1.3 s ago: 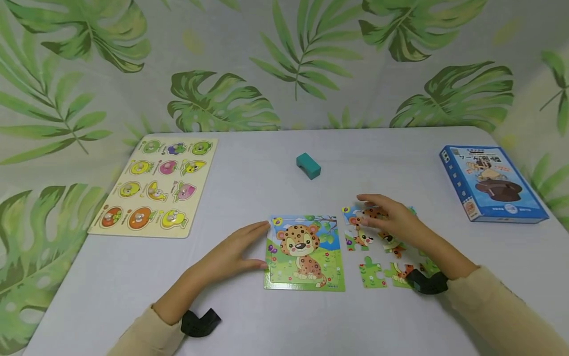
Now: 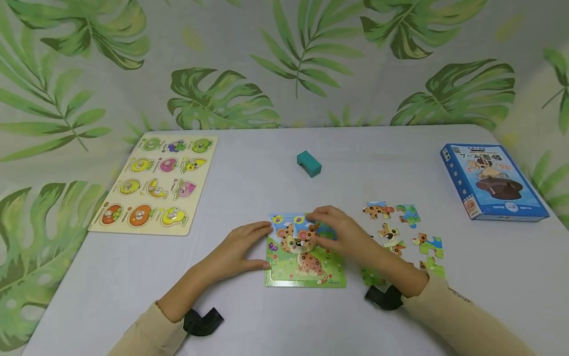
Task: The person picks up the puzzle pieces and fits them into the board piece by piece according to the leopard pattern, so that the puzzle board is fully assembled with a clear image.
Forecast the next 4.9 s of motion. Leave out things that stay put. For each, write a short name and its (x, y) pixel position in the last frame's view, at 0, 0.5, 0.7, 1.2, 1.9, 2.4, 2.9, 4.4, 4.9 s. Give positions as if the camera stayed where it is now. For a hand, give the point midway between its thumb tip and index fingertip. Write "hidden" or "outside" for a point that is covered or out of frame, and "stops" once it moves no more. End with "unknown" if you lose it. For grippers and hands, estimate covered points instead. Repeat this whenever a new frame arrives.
puzzle piece with sun and leopard ear: (303, 225) (286, 229) (287, 229) (284, 226) stops
puzzle piece with spotted leopard forehead: (378, 211) (378, 211) (378, 211) (378, 211) (378, 211) (378, 211) (378, 211) (324, 222) (299, 226)
right hand: (312, 228) (296, 233) (297, 232) (293, 226) (302, 225) (374, 195) (386, 200) (337, 224) (310, 226)

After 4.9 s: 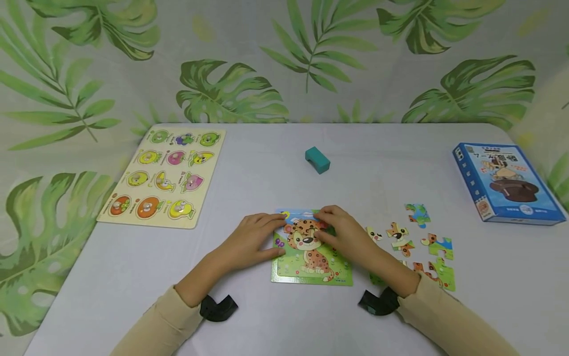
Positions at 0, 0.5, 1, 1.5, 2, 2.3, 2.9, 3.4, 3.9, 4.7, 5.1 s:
puzzle piece with blue sky and leaves: (418, 214) (418, 214) (418, 214) (418, 214) (418, 214) (418, 214) (417, 213) (420, 207) (361, 218) (330, 223) (330, 221)
left hand: (290, 235) (297, 237) (297, 238) (297, 237) (298, 237) (298, 237) (297, 237) (298, 237) (302, 237) (324, 247) (324, 244)
right hand: (317, 223) (315, 222) (314, 224) (337, 214) (416, 199) (426, 201) (421, 213) (420, 209) (365, 223) (330, 228) (329, 230)

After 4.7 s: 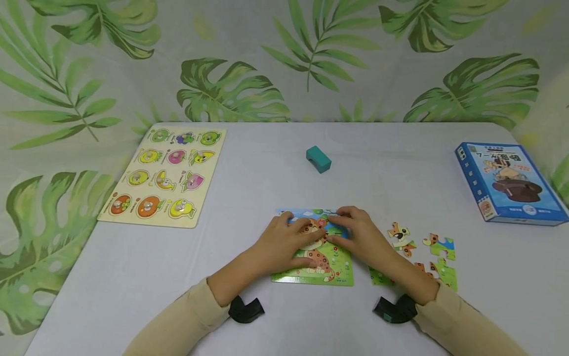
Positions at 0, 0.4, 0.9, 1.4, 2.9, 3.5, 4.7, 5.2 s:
puzzle piece with purple flowers and leopard cheek: (367, 236) (367, 236) (367, 236) (367, 236) (327, 237) (296, 241) (289, 242) (289, 242)
left hand: (325, 247) (325, 244) (315, 234) (284, 232) (283, 244) (286, 250) (286, 258) (286, 258)
right hand: (331, 228) (330, 230) (336, 224) (373, 223) (333, 239) (298, 243) (304, 241) (376, 231)

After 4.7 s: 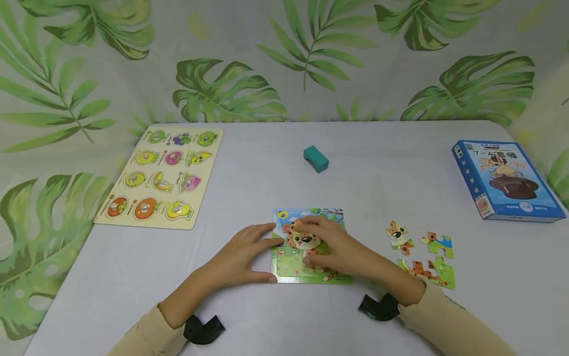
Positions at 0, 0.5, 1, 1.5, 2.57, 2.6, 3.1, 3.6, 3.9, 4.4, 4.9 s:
puzzle piece with leopard nose and eye: (399, 236) (399, 236) (399, 236) (399, 237) (358, 235) (354, 235) (311, 245) stops
right hand: (302, 241) (374, 230) (406, 231) (406, 236) (364, 234) (360, 235) (321, 242) (314, 241) (312, 242) (336, 237) (425, 227)

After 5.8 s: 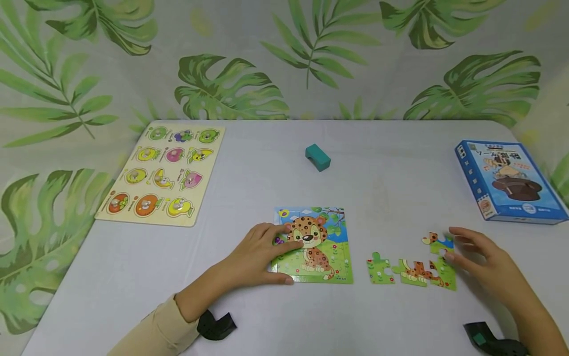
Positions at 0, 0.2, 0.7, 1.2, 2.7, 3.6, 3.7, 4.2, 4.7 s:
puzzle piece with leopard ear, sky and grass: (440, 242) (441, 243) (443, 241) (391, 240) (334, 240) stops
right hand: (448, 238) (447, 241) (448, 242) (400, 246) (338, 243) (362, 241) (369, 245) (380, 258) (378, 265)

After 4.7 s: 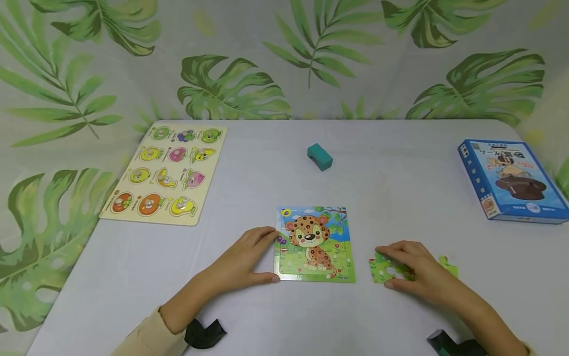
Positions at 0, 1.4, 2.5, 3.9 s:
green grass corner puzzle piece: (382, 269) (297, 259) (292, 264) (292, 264)
right hand: (381, 265) (300, 255) (306, 258) (419, 266)

